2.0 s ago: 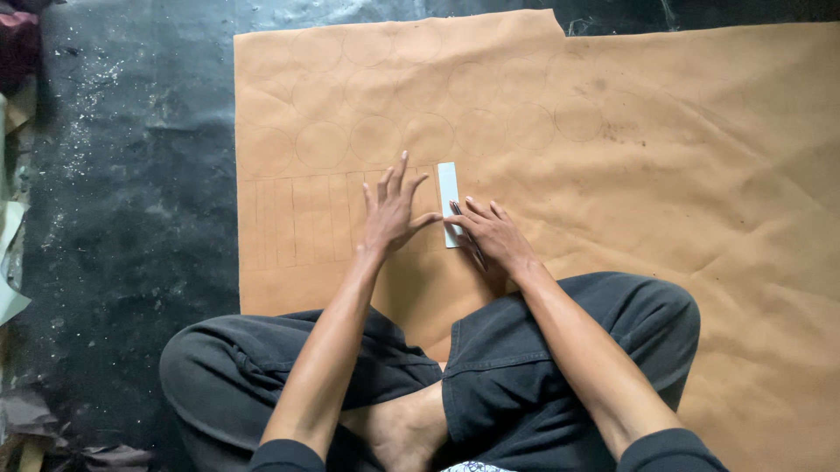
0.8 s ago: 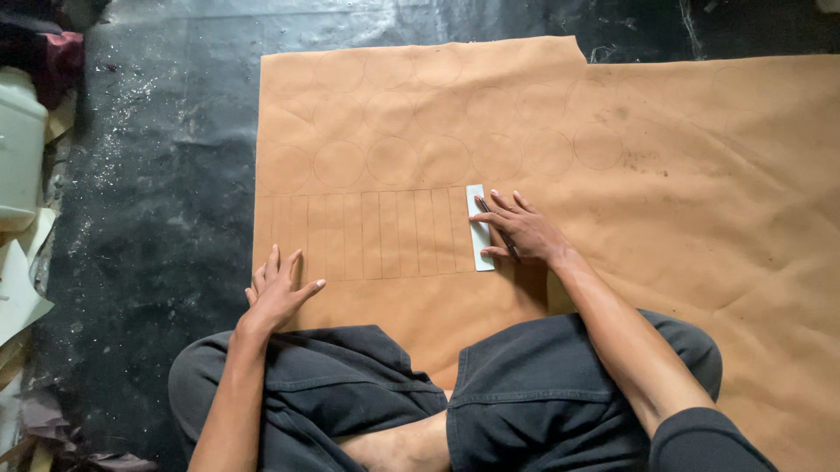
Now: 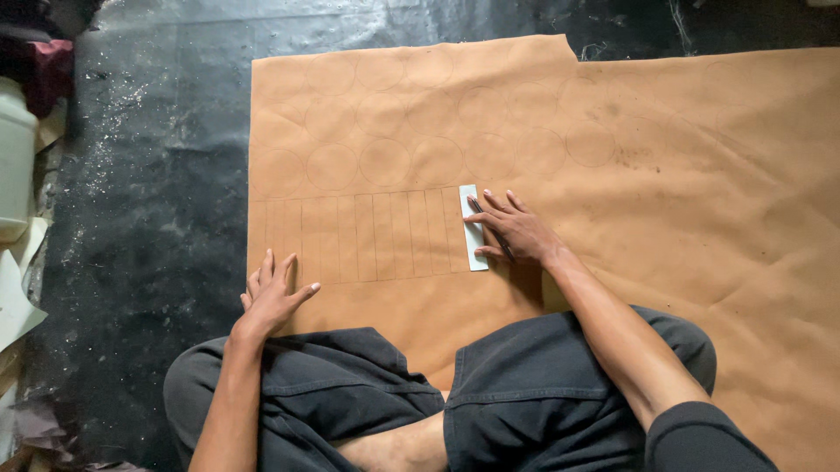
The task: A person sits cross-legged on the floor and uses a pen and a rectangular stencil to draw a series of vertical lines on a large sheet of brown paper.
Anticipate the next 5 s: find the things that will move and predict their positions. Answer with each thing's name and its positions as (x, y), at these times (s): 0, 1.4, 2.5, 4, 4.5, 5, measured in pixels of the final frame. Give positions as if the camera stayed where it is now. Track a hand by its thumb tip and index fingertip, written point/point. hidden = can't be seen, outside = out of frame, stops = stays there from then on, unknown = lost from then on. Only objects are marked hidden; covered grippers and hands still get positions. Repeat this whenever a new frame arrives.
dark pen: (490, 228) (494, 230) (508, 162) (495, 165) (505, 164) (505, 166)
left hand: (315, 288)/(294, 256) (479, 257)/(474, 215) (485, 266)/(471, 223) (485, 266)/(471, 221) (487, 265)/(471, 222) (487, 268)/(478, 197)
right hand: (473, 254)/(468, 223) (481, 252)/(478, 217) (481, 173)/(477, 165) (472, 176)/(478, 180) (483, 174)/(487, 176) (483, 175)/(489, 177)

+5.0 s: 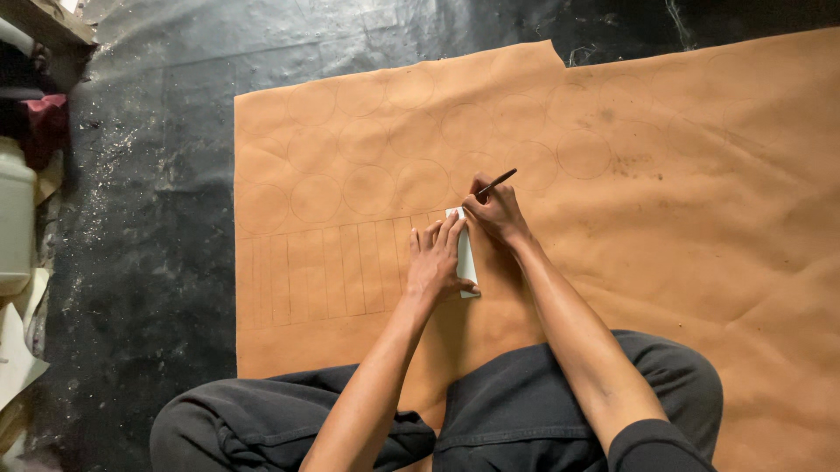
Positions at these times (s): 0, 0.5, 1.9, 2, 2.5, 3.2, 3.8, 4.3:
dark pen: (490, 187) (490, 189) (488, 214) (487, 215) (491, 238) (494, 255) (497, 268) (499, 270)
right hand: (467, 198)/(473, 199) (468, 200)/(475, 201) (470, 224)/(478, 225) (469, 221)/(476, 223) (475, 249)/(481, 252) (477, 266)/(485, 269) (477, 284)/(485, 286) (477, 286)/(485, 289)

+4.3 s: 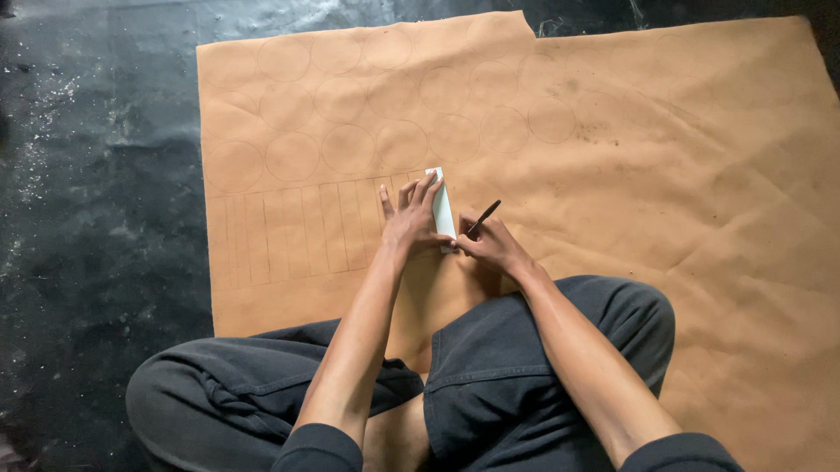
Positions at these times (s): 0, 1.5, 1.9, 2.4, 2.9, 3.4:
white rectangular stencil: (442, 210) (442, 210) (442, 210) (440, 210) (441, 210) (461, 208)
dark pen: (479, 223) (478, 229) (484, 224) (458, 228) (454, 213) (478, 209)
left hand: (455, 244)/(440, 180) (456, 245)/(440, 181) (455, 245)/(441, 179) (450, 243)/(440, 178) (383, 230)/(359, 196) (365, 235)/(337, 205)
right hand: (458, 239)/(465, 241) (455, 247)/(461, 244) (465, 239)/(466, 239) (449, 233)/(441, 211) (440, 234)/(430, 201) (463, 233)/(453, 200)

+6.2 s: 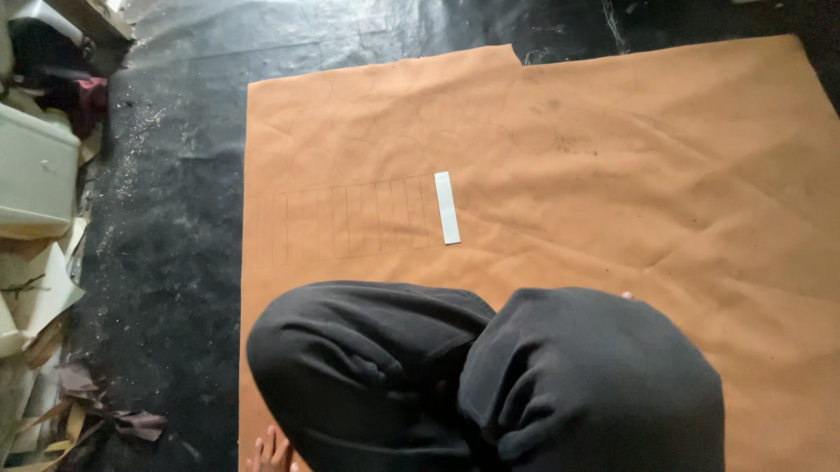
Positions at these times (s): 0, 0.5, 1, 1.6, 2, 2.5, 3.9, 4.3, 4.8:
dark pen: hidden hidden hidden (523, 172) (500, 165) (483, 163) (464, 160) stops

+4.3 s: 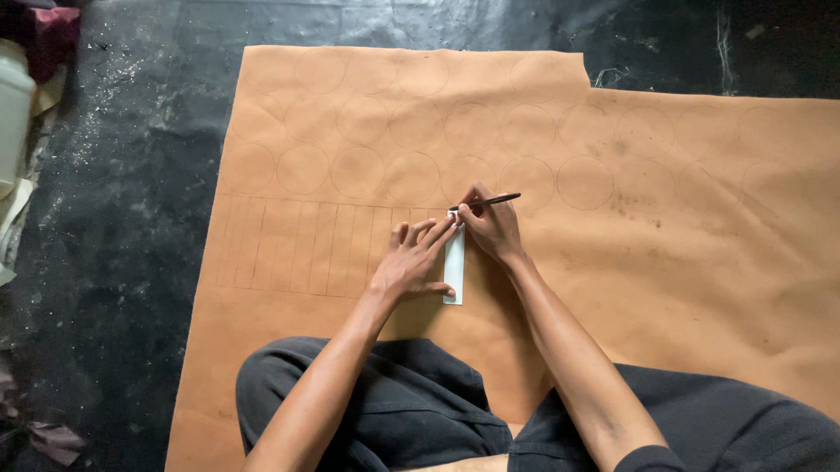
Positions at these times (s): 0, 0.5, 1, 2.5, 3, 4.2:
dark pen: (486, 202) (484, 203) (488, 204) (499, 204) (492, 221) (495, 221)
right hand: (460, 208)/(461, 209) (460, 209)/(462, 210) (461, 209)/(463, 211) (472, 208)/(476, 211) (474, 219)/(478, 220) (473, 219)/(477, 221)

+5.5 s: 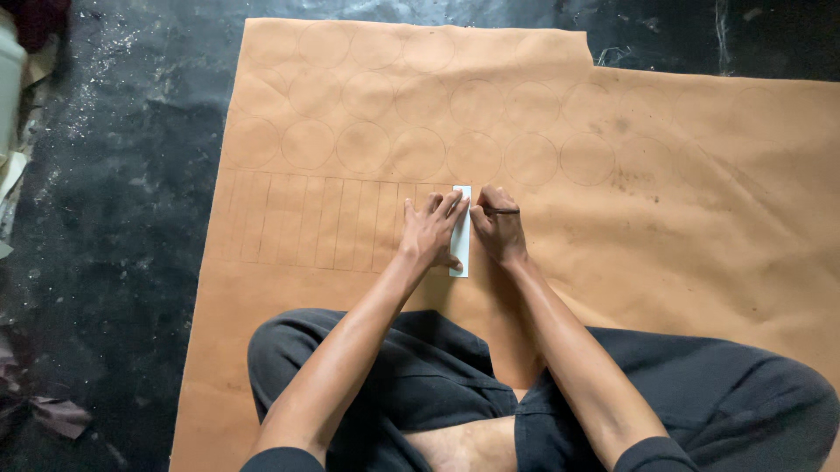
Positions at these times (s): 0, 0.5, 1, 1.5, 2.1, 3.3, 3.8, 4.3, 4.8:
dark pen: (496, 211) (495, 252) (495, 263) (498, 275) (497, 278) (490, 281) (497, 276) (501, 276) (518, 271)
right hand: (477, 208)/(482, 212) (475, 248)/(482, 252) (474, 261)/(480, 264) (474, 273)/(482, 276) (474, 276)/(481, 279) (464, 281)/(469, 279) (470, 279)/(475, 280) (473, 278)/(479, 281) (490, 264)/(486, 263)

